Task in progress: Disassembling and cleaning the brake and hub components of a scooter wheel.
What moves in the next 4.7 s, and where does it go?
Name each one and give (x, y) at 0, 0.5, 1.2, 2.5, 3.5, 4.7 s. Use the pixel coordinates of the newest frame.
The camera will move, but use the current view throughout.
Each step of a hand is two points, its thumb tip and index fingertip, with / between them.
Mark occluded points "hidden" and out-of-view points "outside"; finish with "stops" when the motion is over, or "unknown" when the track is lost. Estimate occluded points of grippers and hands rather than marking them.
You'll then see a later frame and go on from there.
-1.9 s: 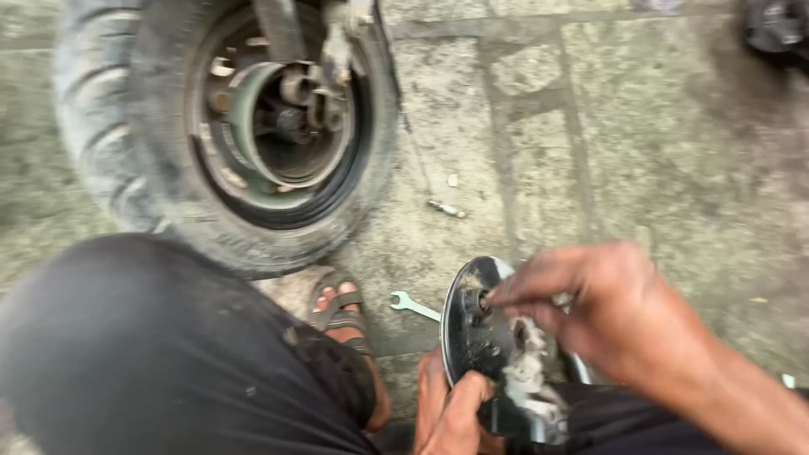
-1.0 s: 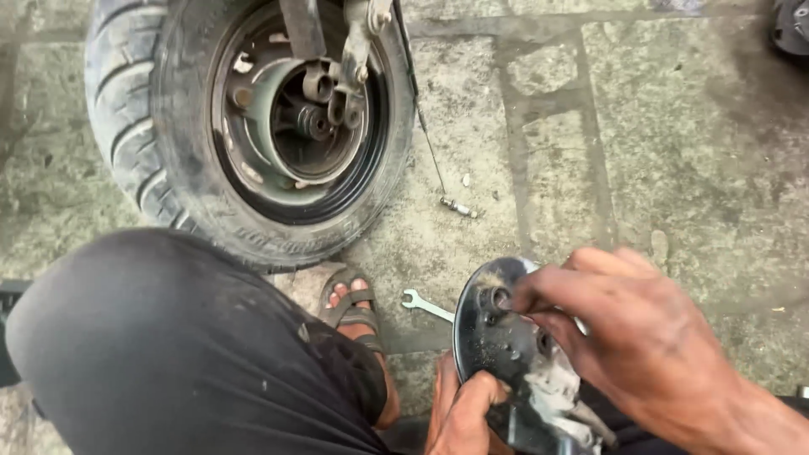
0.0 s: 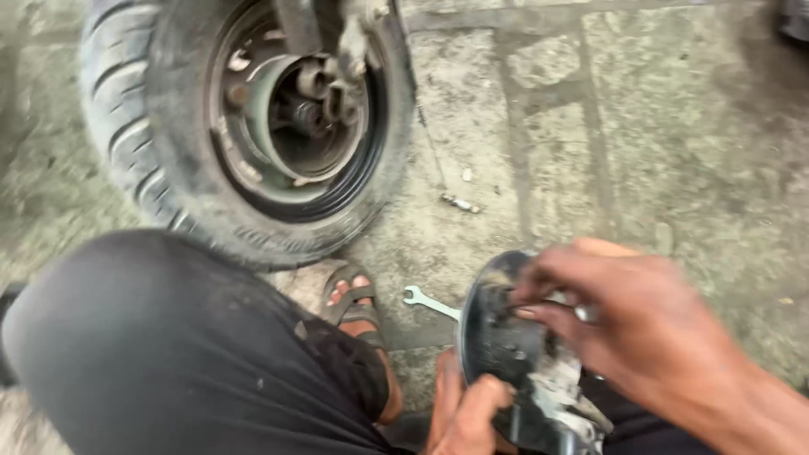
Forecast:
round metal brake backing plate: (522, 350) (514, 354) (519, 350) (497, 347) (503, 347) (509, 340)
rolled piece of sandpaper: (546, 300) (531, 297) (537, 298) (509, 292) (513, 287) (529, 281)
left hand: (504, 409)/(502, 393) (494, 402)/(497, 387) (501, 403)/(500, 387) (477, 393)/(480, 369) (479, 378)/(485, 371) (474, 375)/(483, 361)
right hand: (534, 327)/(525, 298) (523, 312)/(544, 296) (536, 321)/(545, 311) (537, 303)/(565, 291) (546, 293)/(563, 281) (537, 290)/(534, 286)

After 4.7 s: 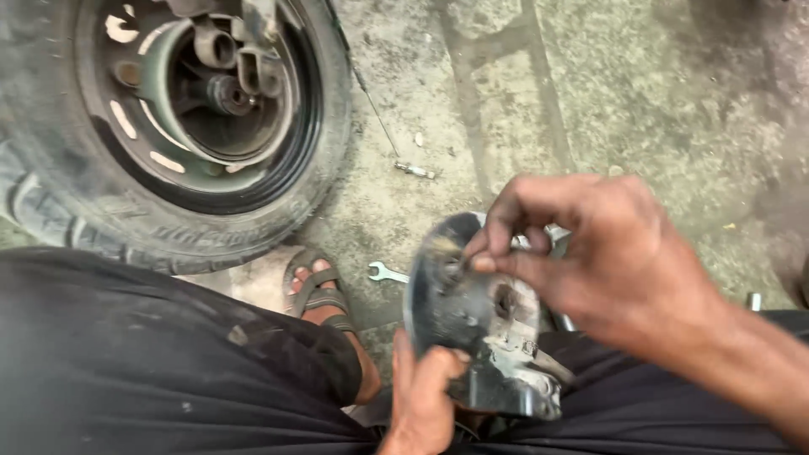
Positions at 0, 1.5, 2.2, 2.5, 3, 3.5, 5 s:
round metal brake backing plate: (478, 316) hidden (480, 325) (465, 320) (463, 323) (476, 325) (476, 331)
rolled piece of sandpaper: (487, 257) (583, 231) (518, 267) (481, 291) (476, 267) (472, 282) (468, 266)
right hand: (496, 265)/(492, 261) (614, 220)/(597, 203) (531, 293)/(514, 263) (495, 325)/(475, 294) (491, 297)/(485, 252) (488, 294)/(471, 280) (495, 278)/(481, 258)

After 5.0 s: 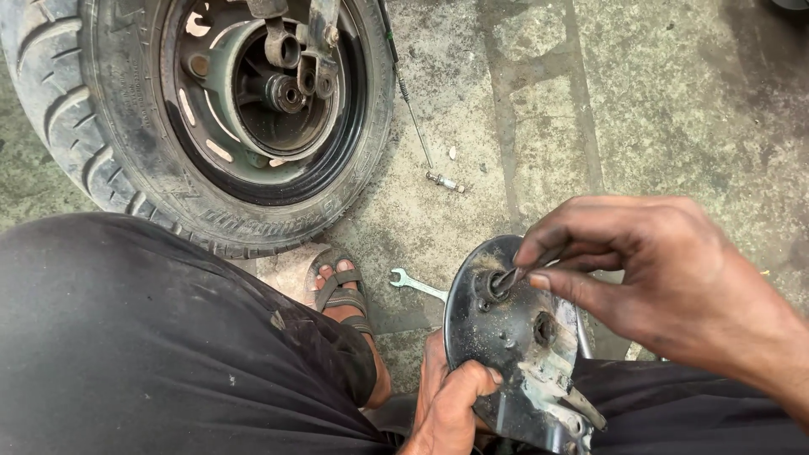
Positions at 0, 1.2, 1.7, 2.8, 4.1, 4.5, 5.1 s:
rolled piece of sandpaper: (516, 276) hidden (495, 284) (506, 286) (505, 283) (508, 287) (520, 294)
left hand: (486, 371)/(503, 350) (481, 366)/(497, 356) (481, 367)/(496, 358) (478, 374)/(496, 358) (481, 373)/(502, 357) (481, 372)/(498, 354) (471, 361)/(487, 352)
right hand: (543, 289)/(529, 268) (517, 292)/(505, 282) (509, 305)/(512, 286) (532, 299)/(521, 282) (524, 293)/(521, 290) (538, 300)/(527, 289) (543, 307)/(531, 294)

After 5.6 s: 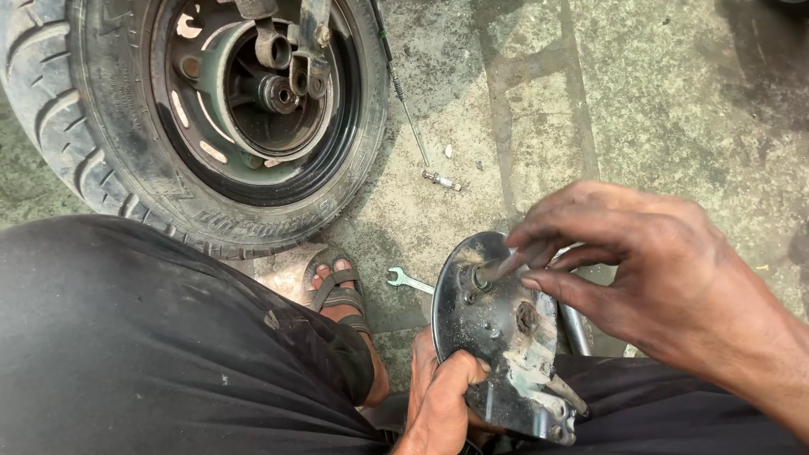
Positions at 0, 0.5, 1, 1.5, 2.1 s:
rolled piece of sandpaper: (512, 264) (491, 282) (497, 277) (503, 273) (527, 279)
left hand: (475, 365)/(490, 355) (473, 364)/(487, 352) (477, 358)/(482, 355) (485, 366)/(497, 351) (492, 374)/(507, 352)
right hand: (538, 284)/(523, 252) (519, 300)/(506, 287) (506, 294)/(486, 275) (507, 291)/(501, 274) (538, 296)/(520, 282)

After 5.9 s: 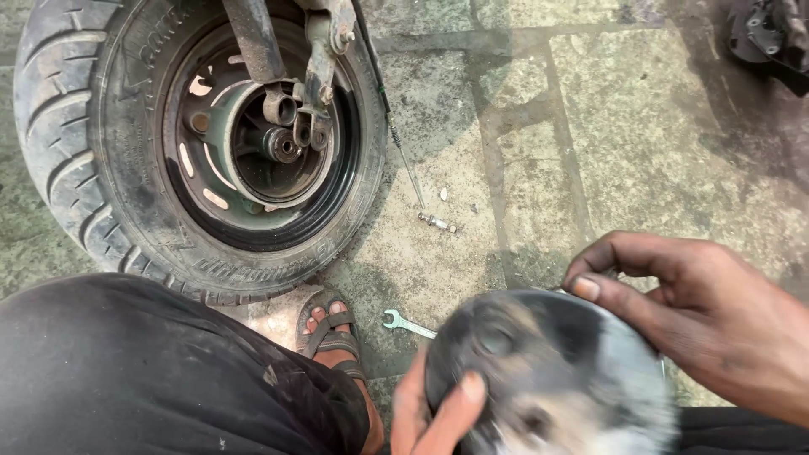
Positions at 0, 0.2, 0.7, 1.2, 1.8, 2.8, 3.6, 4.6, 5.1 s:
round metal brake backing plate: (546, 392) (525, 381) (551, 447) (546, 441) (554, 448) (554, 446) (546, 435) (540, 439) (535, 445)
rolled piece of sandpaper: (584, 286) (588, 291) (561, 327) (615, 394) (619, 412) (600, 407) (572, 397) (564, 399) (567, 406)
left hand: (468, 359)/(467, 330) (455, 347)/(455, 314) (495, 414)/(497, 368) outside/(508, 384) outside outside/(538, 451) outside/(543, 449) outside outside/(522, 401)
right hand: (586, 300)/(576, 299) (554, 311)/(557, 315) (583, 335)/(578, 315) (635, 417)/(615, 388) (632, 434)/(621, 401) (612, 408)/(607, 390) (589, 404)/(593, 383) stops

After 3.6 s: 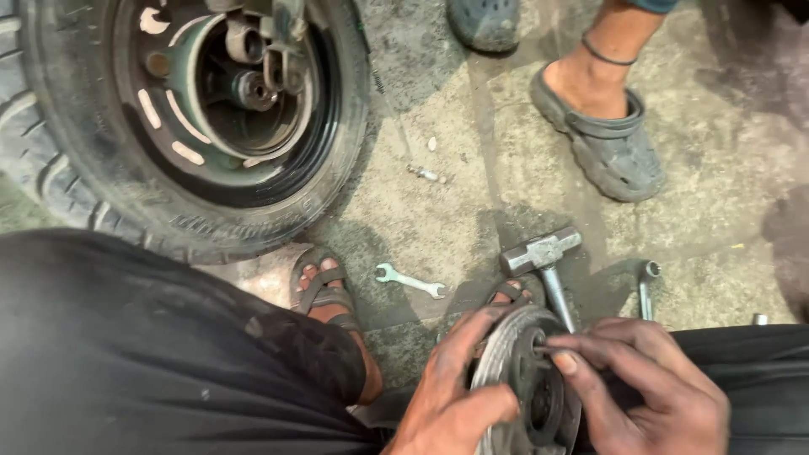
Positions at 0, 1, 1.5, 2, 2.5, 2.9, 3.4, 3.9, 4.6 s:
round metal brake backing plate: (527, 389) (521, 394) (516, 400) (525, 394) (523, 404) (518, 404) (527, 393) (519, 406) (530, 393)
rolled piece of sandpaper: (554, 350) (546, 353) (549, 359) (546, 345) (557, 366) (551, 365) (545, 351) (558, 377) (577, 345)
left hand: (525, 425)/(524, 403) (510, 428)/(499, 414) (498, 422)/(502, 357) (504, 426)/(508, 379) (505, 422)/(511, 359) (503, 412)/(509, 351) (501, 403)/(508, 319) (505, 418)/(518, 332) (501, 404)/(521, 322)
right hand: (571, 356)/(576, 335) (568, 355)/(572, 339) (568, 358)/(577, 340) (559, 364)/(568, 347) (585, 364)/(592, 354) (575, 354)/(578, 347) (569, 369)/(576, 359) (572, 374)/(584, 358) (616, 347)/(616, 335)

